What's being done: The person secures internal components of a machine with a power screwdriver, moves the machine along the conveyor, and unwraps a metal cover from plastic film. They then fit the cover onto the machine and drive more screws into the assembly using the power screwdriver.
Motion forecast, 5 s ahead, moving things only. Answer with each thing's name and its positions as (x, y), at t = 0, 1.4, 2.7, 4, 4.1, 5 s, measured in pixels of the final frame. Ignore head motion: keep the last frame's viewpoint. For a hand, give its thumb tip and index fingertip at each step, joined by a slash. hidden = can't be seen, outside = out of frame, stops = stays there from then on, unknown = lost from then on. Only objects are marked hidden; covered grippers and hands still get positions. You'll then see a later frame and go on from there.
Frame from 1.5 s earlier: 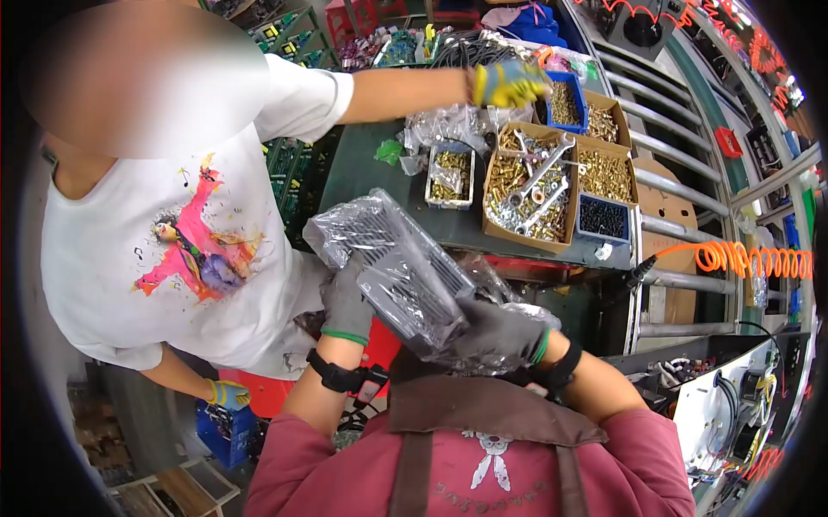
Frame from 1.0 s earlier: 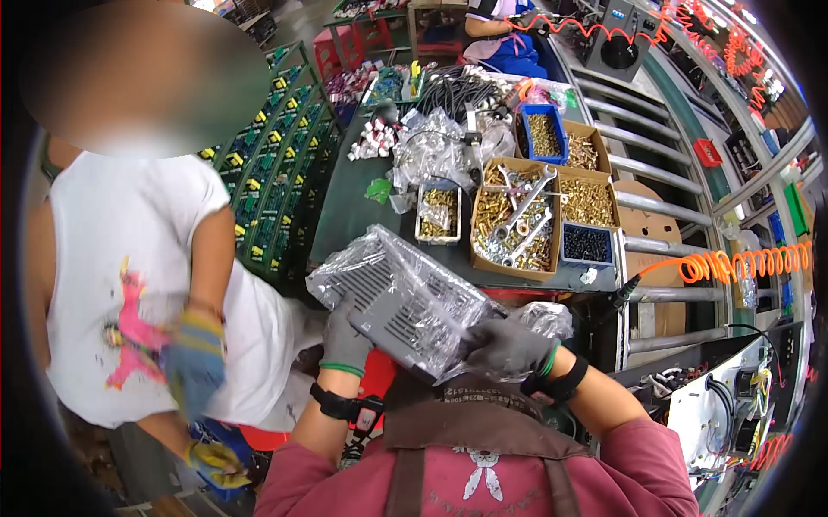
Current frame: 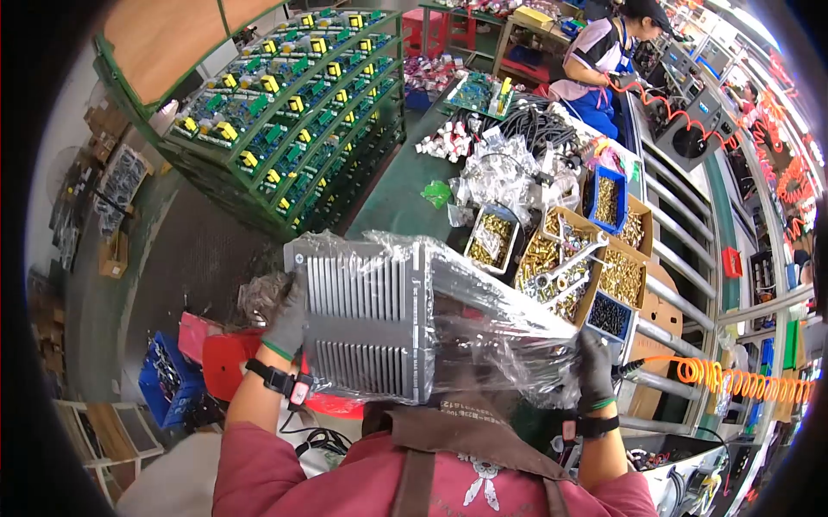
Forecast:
grey vented metal cover: (362, 321) (354, 303) (425, 266) (347, 305) (345, 310) (364, 320)
clear plastic film: (485, 323) (414, 303) (457, 295) (476, 306) (465, 303) (305, 288)
left hand: (303, 288)/(308, 276) (287, 244)/(324, 245) (384, 223)/(418, 232) (275, 262)/(309, 265) (288, 266)/(308, 264) (292, 296)/(304, 293)
right hand: (585, 333)/(573, 336) (476, 265)/(481, 263) (468, 325)/(448, 307) (541, 313)/(560, 266) (500, 302)/(530, 243) (438, 283)/(437, 266)

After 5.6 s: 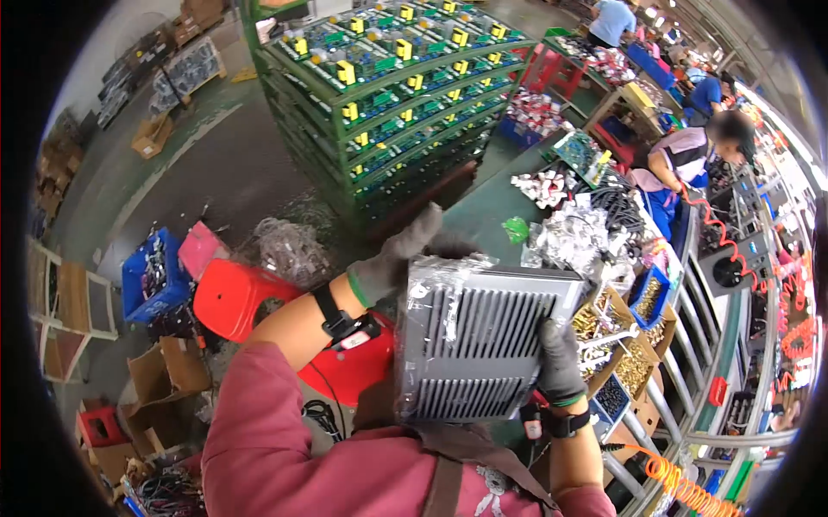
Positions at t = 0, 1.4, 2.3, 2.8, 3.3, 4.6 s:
grey vented metal cover: (481, 346) (472, 272) (494, 241) stops
clear plastic film: (433, 291) (354, 326) (376, 304) (401, 313) (350, 293) (436, 394)
left hand: (430, 202)/(482, 253) (346, 334)/(328, 324) (380, 307)/(391, 294) (357, 343)/(350, 275) (328, 265)/(390, 273) (431, 409)/(444, 393)
right hand: (550, 324)/(535, 299) (540, 242)/(518, 248) (407, 356)/(419, 294) (461, 338)/(457, 327) (444, 352)/(486, 310) (432, 411)/(423, 380)

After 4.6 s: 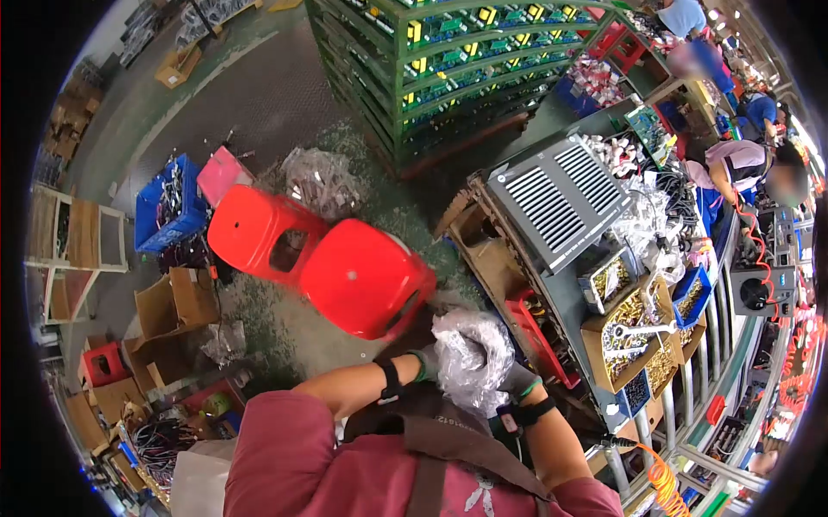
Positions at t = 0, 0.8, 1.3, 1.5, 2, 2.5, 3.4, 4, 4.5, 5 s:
clear plastic film: (471, 358) (485, 383) (427, 323) (383, 232) (403, 170) (423, 160) hidden hidden hidden hidden
left hand: (462, 373)/(478, 358) (433, 285)/(426, 251) (420, 298)/(423, 282) (380, 231)/(362, 202) (385, 171)/(389, 133) (412, 169)/(429, 147) (527, 183)/(525, 158) (524, 173)/(517, 157) (551, 161)/(547, 143) (590, 143)/(565, 142)
right hand: (466, 379)/(460, 341) (513, 388)/(522, 374) (462, 301)/(475, 266) (471, 228)/(487, 224) (499, 247)/(510, 243) (494, 284)/(509, 270) (581, 241)/(587, 240) (603, 221)/(599, 229) (593, 227)/(586, 236) (587, 242)/(588, 236)

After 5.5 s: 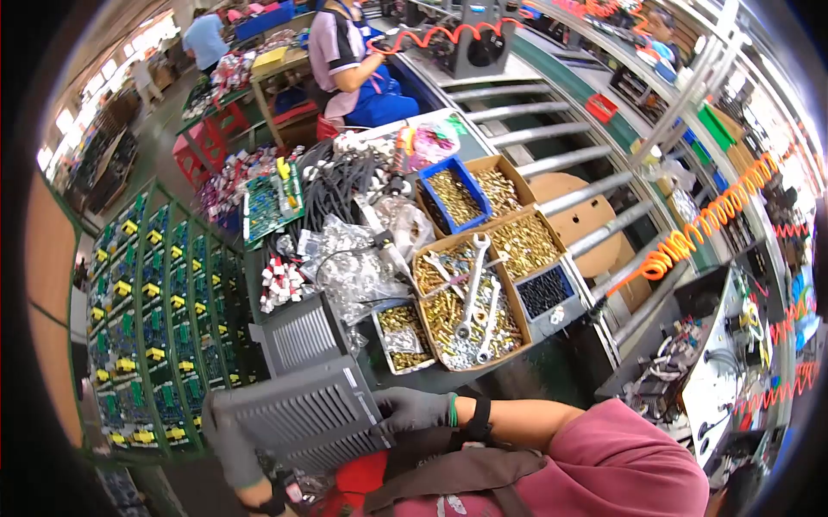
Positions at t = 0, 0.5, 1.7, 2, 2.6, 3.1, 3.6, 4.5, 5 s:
grey vented metal cover: (304, 416) (335, 360) (598, 462) (612, 450) (635, 452) hidden hidden hidden hidden
power screwdriver: hidden hidden (728, 389) (728, 389) (728, 389) (728, 389) (707, 405) (711, 429) (713, 447)
left hand: (213, 396)/(222, 390) (359, 348)/(361, 331) (606, 416)/(611, 393) (604, 409)/(610, 388) (637, 413)/(638, 400) (632, 395)/(627, 390) (607, 416)/(611, 388) (542, 296)/(526, 284) (538, 297)/(533, 289)
right hand: (371, 433)/(352, 418) (485, 419)/(490, 347) (629, 480)/(632, 474) (640, 476)/(642, 472) (664, 470)/(667, 457) (704, 399)/(709, 402) (697, 394)/(693, 396) (699, 408)/(699, 405) (710, 389)/(701, 381)

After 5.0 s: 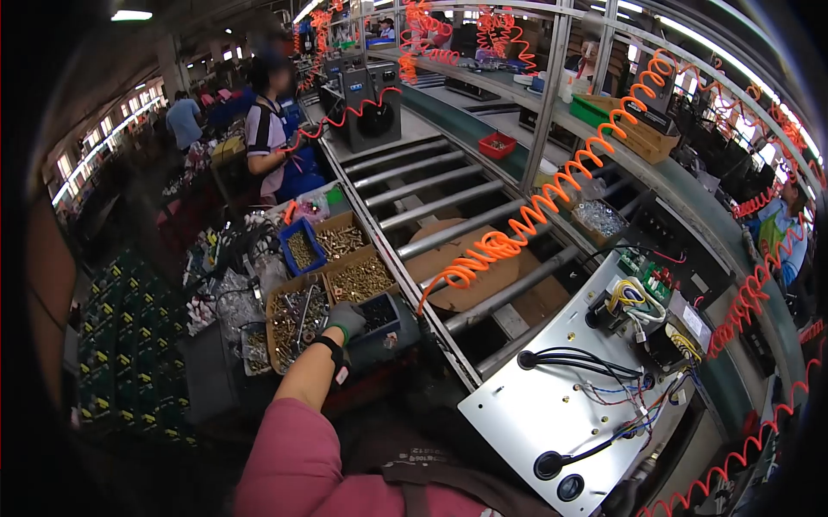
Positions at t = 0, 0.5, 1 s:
power screwdriver: (630, 489) (671, 504) outside
left hand: (363, 322)/(362, 316) (356, 290)/(361, 290) (574, 382)/(569, 402)
right hand: (637, 410)/(626, 402) outside/(637, 512) outside/(577, 516)

